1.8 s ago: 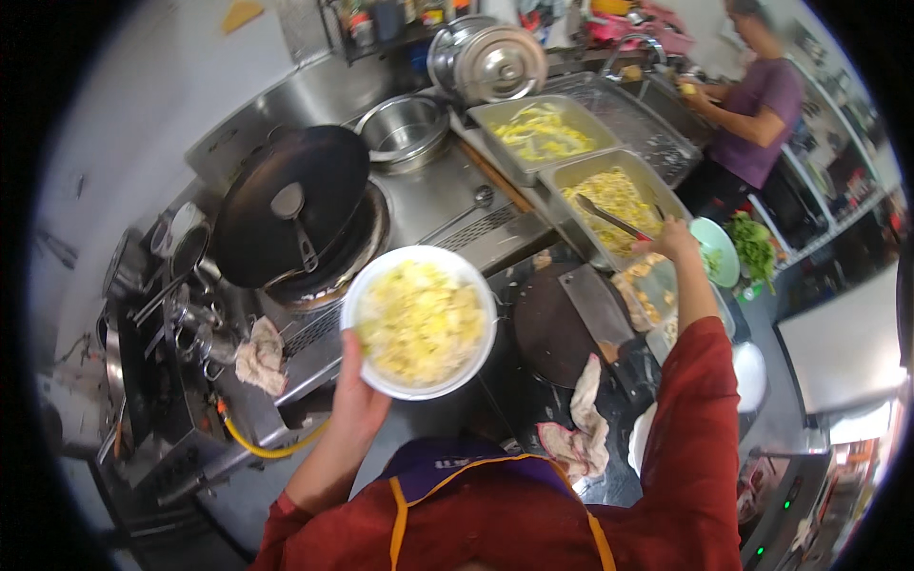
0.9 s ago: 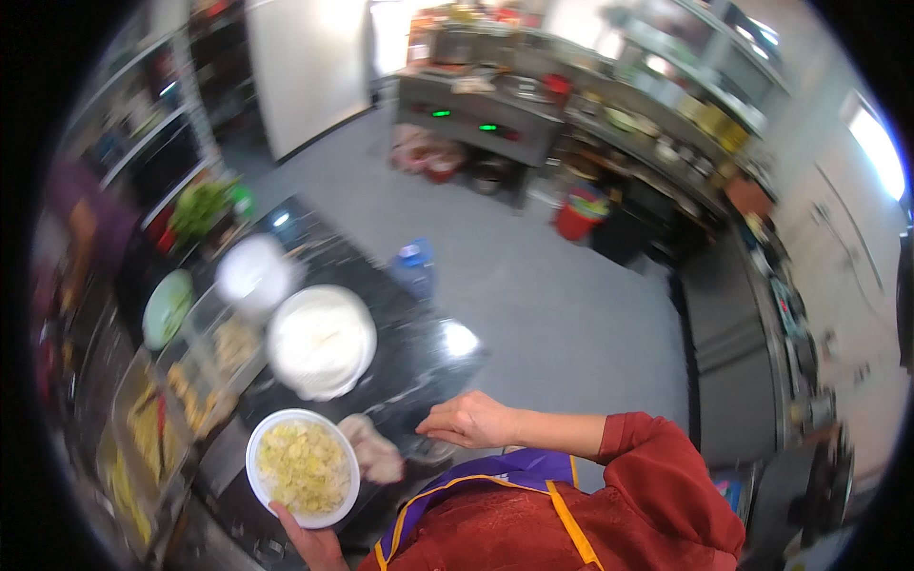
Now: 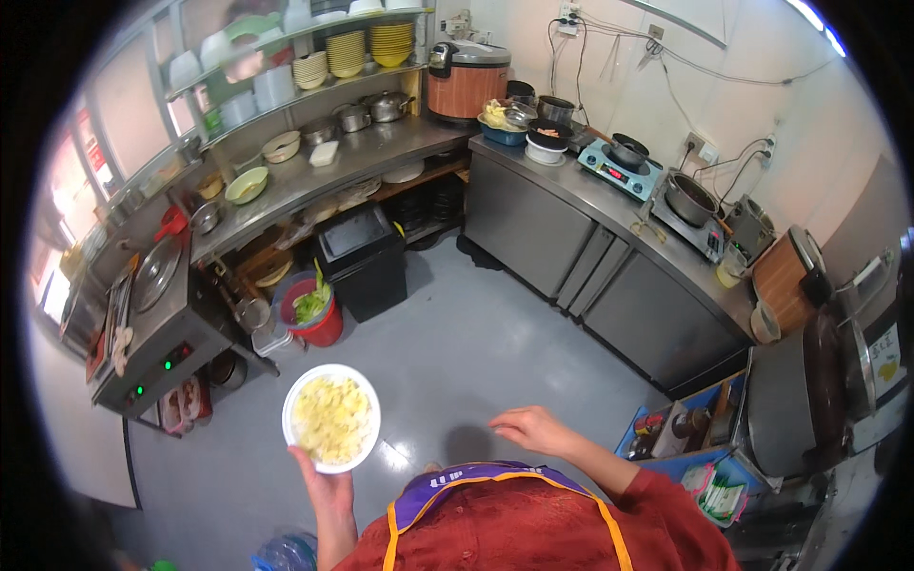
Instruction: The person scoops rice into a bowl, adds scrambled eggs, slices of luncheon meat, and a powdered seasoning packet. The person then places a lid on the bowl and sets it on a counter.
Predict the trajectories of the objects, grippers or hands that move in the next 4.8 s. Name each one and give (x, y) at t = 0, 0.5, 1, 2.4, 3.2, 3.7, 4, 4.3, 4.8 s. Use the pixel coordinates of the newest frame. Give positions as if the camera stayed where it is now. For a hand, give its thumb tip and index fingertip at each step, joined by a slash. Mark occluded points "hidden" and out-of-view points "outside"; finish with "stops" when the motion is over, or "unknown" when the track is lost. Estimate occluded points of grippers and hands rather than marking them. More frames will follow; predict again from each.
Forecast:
white bowl of rice and yellow topping: (331, 417) (387, 204) (326, 188) (292, 173) stops
stainless steel bowl: (206, 217) (206, 217) (206, 217) (204, 224) (191, 257) (199, 316) (221, 352) (225, 359) (222, 246)
pale green bowl with yellow liquid: (246, 186) (246, 186) (246, 186) (245, 182) (246, 191) (248, 256) (258, 267) (255, 268) hidden
pink luncheon meat slices: hidden hidden (226, 176) (201, 200) (189, 235) (201, 305) (226, 349) (233, 361) (226, 235)
left hand: (289, 448)/(308, 423) (349, 220)/(368, 221) (305, 205)/(318, 207) (204, 244)/(197, 249) (199, 284)/(189, 296) (218, 344)/(209, 368) (244, 378)/(237, 400) (243, 387)/(237, 407) (225, 273)/(213, 281)
right hand: (499, 432)/(492, 426) (506, 271)/(502, 270) (424, 217)/(421, 219) (268, 190)/(267, 197) (267, 198)/(267, 204) (277, 242)/(280, 251) (282, 260)/(286, 266) (275, 261)/(276, 268) (286, 205)/(285, 207)

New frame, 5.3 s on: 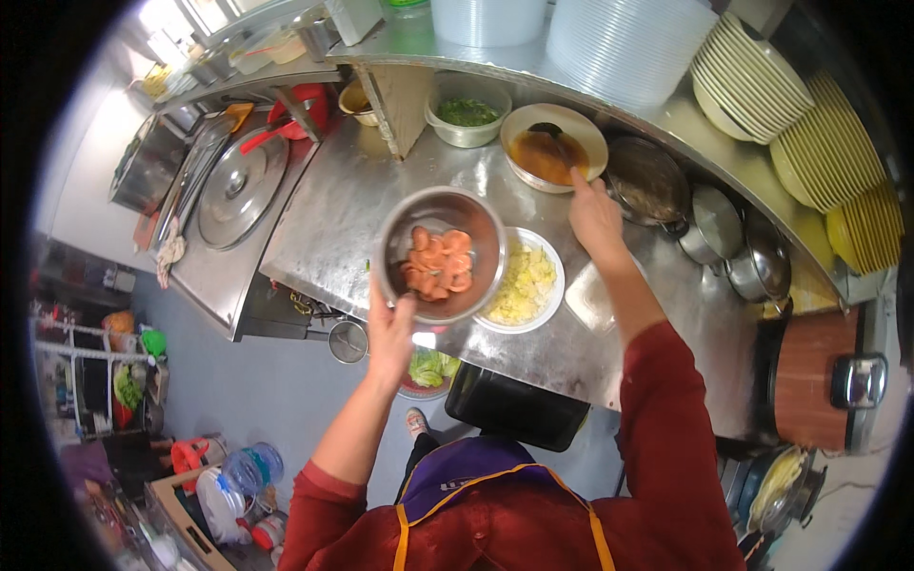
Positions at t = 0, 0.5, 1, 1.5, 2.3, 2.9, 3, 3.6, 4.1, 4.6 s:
stainless steel bowl: (441, 256) (472, 236) (480, 232) (474, 237) (401, 215) (417, 203) stops
pink luncheon meat slices: (438, 263) (473, 249) (481, 254) (506, 263) (495, 261) (499, 260) (498, 260) (487, 266) (497, 263) (497, 265)
long-handled metal ladle: (561, 151) (525, 245) (520, 266) (520, 278) (553, 212) (574, 166) stops
left hand: (406, 296)/(388, 256) (435, 276)/(417, 218) (440, 281)/(448, 230) (435, 286)/(447, 244) (390, 256)/(370, 240) (477, 267)/(463, 251) (479, 267)/(471, 253) (466, 296)/(470, 283) (471, 284)/(470, 275) (478, 350)/(473, 345)
right hand: (582, 198)/(578, 174) (578, 306)/(564, 278) (584, 324)/(571, 298) (588, 328)/(572, 304) (624, 290)/(613, 263) (530, 248)/(533, 239) (520, 252)/(522, 243) (512, 259)/(497, 255) (519, 249)/(513, 244) (542, 275)/(541, 270)

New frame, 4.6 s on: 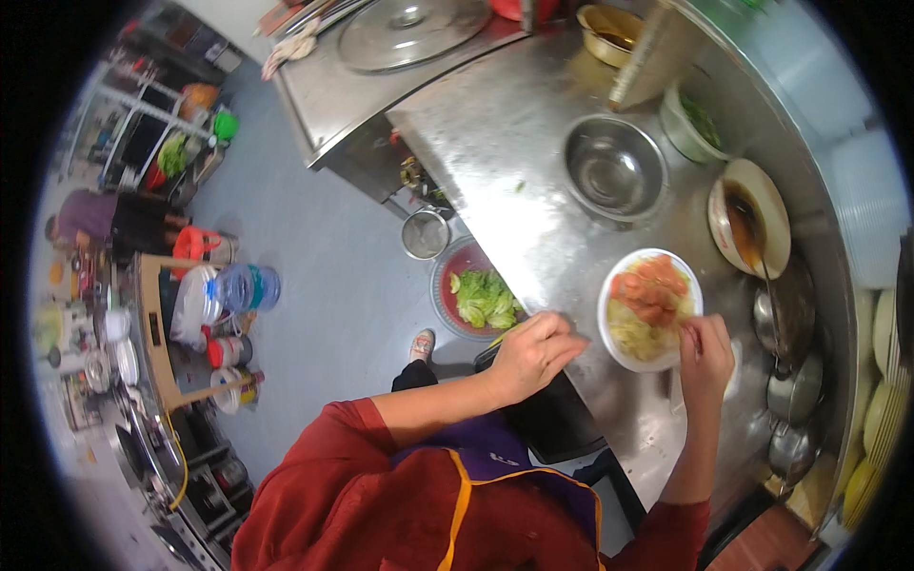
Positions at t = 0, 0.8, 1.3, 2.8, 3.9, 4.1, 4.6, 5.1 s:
left hand: (573, 352)/(573, 344) (361, 363)/(363, 361) (334, 379)/(337, 377) (364, 521)/(362, 507) (355, 432)/(361, 416) (385, 392)/(376, 368) (383, 317)/(378, 302) (337, 334)/(337, 329)
right hand: (678, 328)/(682, 324) (457, 286)/(457, 280) (453, 227)/(452, 224) (409, 491)/(416, 496) (506, 501)/(505, 496) (486, 456)/(483, 452) (457, 210)/(454, 206) (455, 232)/(456, 228)

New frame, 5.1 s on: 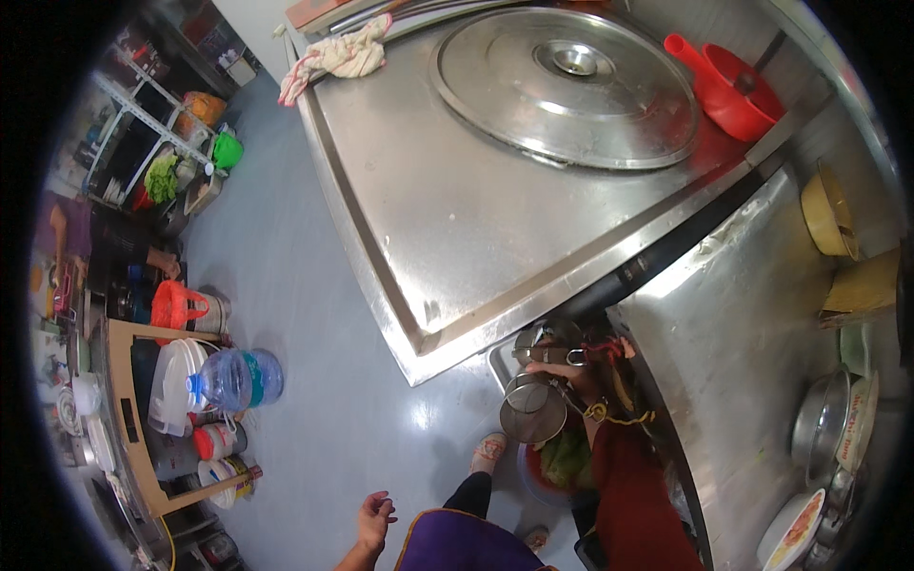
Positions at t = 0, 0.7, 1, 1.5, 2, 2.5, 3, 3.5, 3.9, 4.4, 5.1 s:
rectangular plastic box of rice: (795, 549) (795, 549) (795, 549) (795, 549) (795, 549) (795, 549) (795, 545) outside (415, 566) (197, 205) (240, 26)
left hand: (390, 504)/(387, 494) (385, 487)/(385, 479) (408, 493)/(411, 486) (428, 496)/(432, 487) (452, 494)/(454, 482) (681, 544)/(685, 525) (745, 533)/(738, 532) outside/(702, 566) (384, 530)/(458, 525) (179, 203)/(214, 204) (222, 34)/(240, 33)
right hand: (561, 396)/(559, 388) (561, 403)/(562, 398) (562, 410)/(564, 406) (574, 471)/(577, 468) (578, 515)/(583, 506) outside (760, 556)/(752, 557) outside (528, 554)/(528, 543) (235, 173)/(248, 185) (268, 11)/(266, 20)

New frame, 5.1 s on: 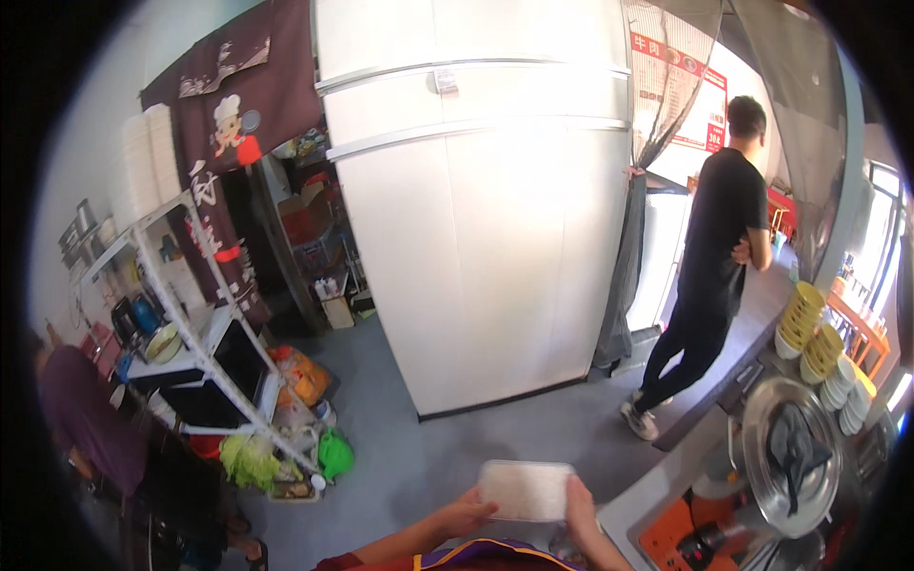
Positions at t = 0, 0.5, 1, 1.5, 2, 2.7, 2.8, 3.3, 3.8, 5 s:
rectangular plastic box of rice: (526, 491) (553, 344) (654, 315) (760, 319) (807, 369) (814, 381) (814, 381) (814, 381) (814, 381) hidden
round lidded takeaway container: hidden hidden hidden (807, 347) (809, 366) (827, 350) (829, 353) (825, 374) (825, 376) hidden
white paper receipt: hidden hidden hidden (790, 358) (790, 358) (796, 362) (798, 362) (806, 371) hidden hidden
left hand: (498, 501)/(509, 485) (528, 322)/(546, 337) (640, 293)/(649, 310) (753, 297)/(758, 314) (811, 345)/(810, 361) (789, 362)/(794, 363) (790, 361)/(796, 363) (794, 368)/(801, 374) (795, 379)/(802, 382) (587, 457)/(587, 473)
right hand: (572, 480)/(555, 482) (600, 362)/(583, 373) (666, 359)/(671, 360) (768, 351)/(769, 359) (801, 386)/(797, 398) (820, 373)/(819, 379) (824, 374)/(822, 380) (811, 393)/(812, 400) (810, 396)/(813, 401) (429, 465)/(429, 465)

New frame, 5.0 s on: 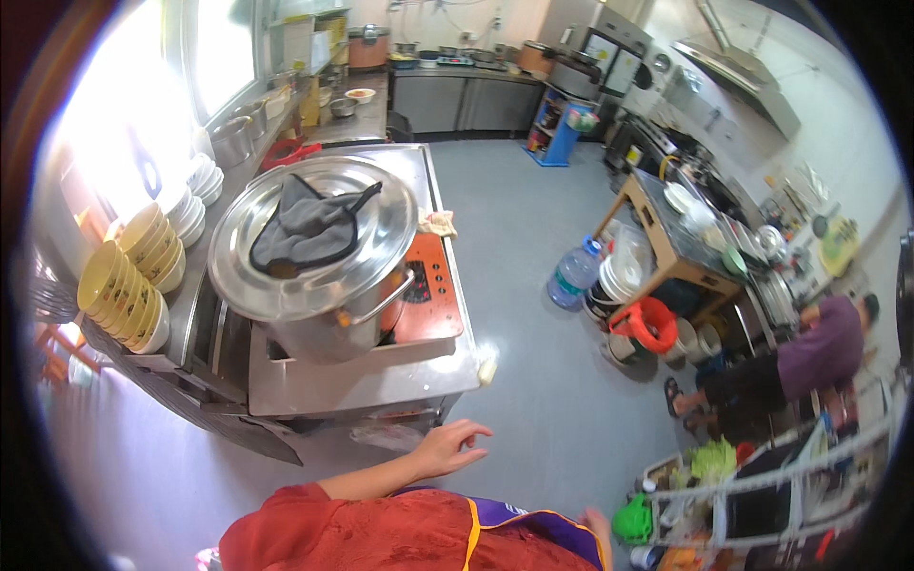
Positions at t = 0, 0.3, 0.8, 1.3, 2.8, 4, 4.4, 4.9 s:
blue and clear seasoning packet: hidden hidden hidden hidden (393, 190) (438, 152) (433, 137) (430, 136)
left hand: (477, 454)/(483, 435) (547, 370)/(544, 360) (508, 241)/(505, 240) (468, 187)/(459, 192) (398, 191)/(393, 196) (438, 150)/(438, 155) (435, 134)/(436, 140) (431, 132)/(430, 139)
right hand: (585, 502)/(583, 504) (659, 411)/(658, 414) (592, 307)/(591, 310) (554, 188)/(556, 191) (399, 179)/(397, 183) (483, 72)/(482, 70) stops

